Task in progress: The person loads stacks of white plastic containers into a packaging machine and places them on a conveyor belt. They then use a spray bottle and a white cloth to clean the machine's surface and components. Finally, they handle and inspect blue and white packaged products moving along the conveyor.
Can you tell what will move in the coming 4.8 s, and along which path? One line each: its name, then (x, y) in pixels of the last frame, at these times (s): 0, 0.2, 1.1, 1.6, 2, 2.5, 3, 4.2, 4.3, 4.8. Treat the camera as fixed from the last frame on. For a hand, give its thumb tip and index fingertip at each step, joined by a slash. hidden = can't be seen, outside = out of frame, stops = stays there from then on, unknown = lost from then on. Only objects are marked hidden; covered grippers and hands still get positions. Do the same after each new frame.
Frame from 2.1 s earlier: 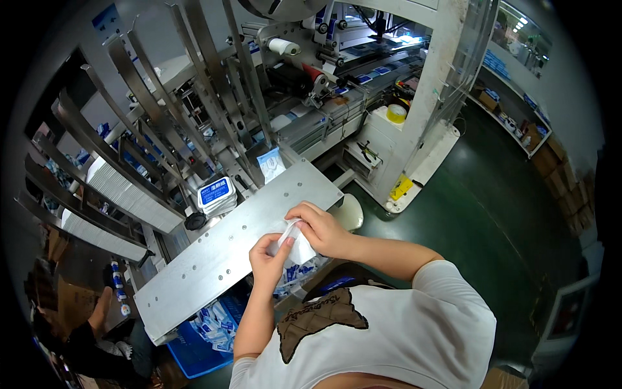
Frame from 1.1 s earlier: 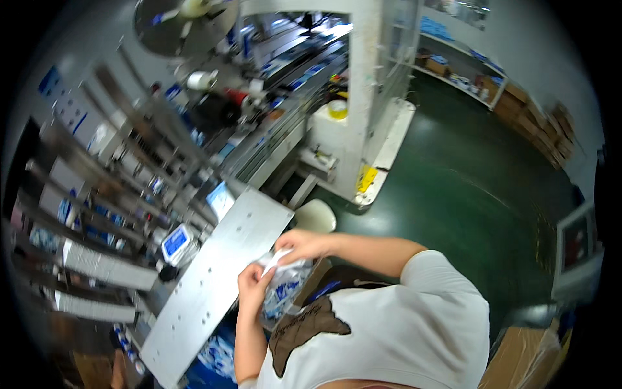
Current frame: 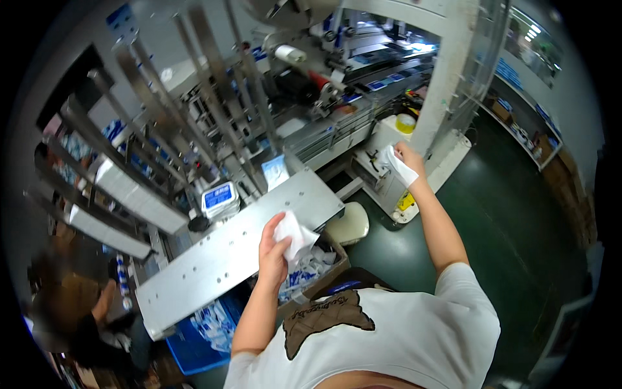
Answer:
white wet wipe: (295, 236) (301, 229) (264, 243) (267, 237) (264, 248) (261, 263) (297, 265) (238, 250) (244, 258) (236, 256)
white wet wipe: (398, 166) (355, 190) (293, 248) hidden hidden hidden hidden hidden hidden hidden
left hand: (290, 241)/(283, 214) (288, 231)/(288, 208) (255, 252)/(261, 239) (260, 247)/(262, 221) (291, 257)/(306, 228) (302, 281)/(299, 272) (247, 256)/(267, 228) (220, 262)/(234, 239) (219, 260)/(229, 239) (215, 260)/(223, 238)
right hand: (393, 153)/(395, 150) (359, 164)/(359, 161) (306, 254)/(298, 241) (289, 239)/(284, 222) (303, 221)/(279, 239) (282, 263)/(274, 261) (277, 220)/(257, 236) (256, 274)/(248, 256) (264, 303)/(244, 275) (242, 248)/(229, 253)

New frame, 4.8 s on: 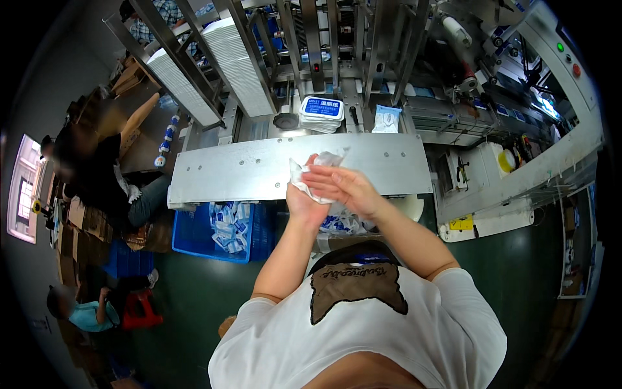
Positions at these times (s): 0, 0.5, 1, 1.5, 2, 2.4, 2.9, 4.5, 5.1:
white wet wipe: (317, 173) (292, 175) (296, 191) (344, 208) (395, 226) (443, 235) (444, 220) (376, 243) (373, 222)
left hand: (292, 164)/(312, 148) (266, 166)/(283, 142) (283, 179)/(294, 176) (312, 190)/(332, 181) (377, 200)/(400, 206) (407, 218)/(430, 224) (417, 234)/(423, 208) (374, 238)/(368, 235) (366, 232)/(373, 220)
right hand: (333, 169)/(314, 166) (330, 210)/(314, 192) (309, 209)/(300, 199) (315, 210)/(295, 203) (362, 266)/(374, 220) (446, 241)/(412, 236) (424, 240)/(436, 206) (426, 236)/(442, 200) (386, 287)/(376, 274)

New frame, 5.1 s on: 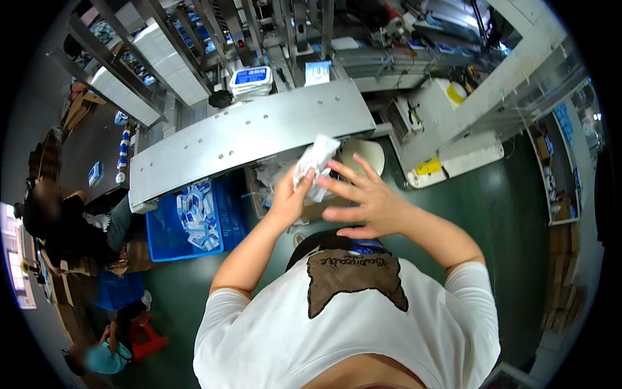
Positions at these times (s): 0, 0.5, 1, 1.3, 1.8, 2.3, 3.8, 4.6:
white wet wipe: (316, 163) (342, 169) (325, 191) (359, 157) (382, 176) (372, 170) (366, 158) (298, 204)
left hand: (311, 175)/(316, 163) (327, 186)/(335, 164) (316, 188)/(311, 189) (330, 173)/(340, 154) (361, 182)/(381, 162) (359, 187)/(371, 169) (367, 202)/(364, 158) (299, 229)/(307, 226)
right hand: (348, 226)/(328, 210) (345, 213)/(319, 223) (349, 216)/(325, 221) (347, 201)/(343, 191) (337, 194)/(323, 182) (353, 147)/(332, 142) (359, 146)/(346, 154) (293, 191)/(289, 203)

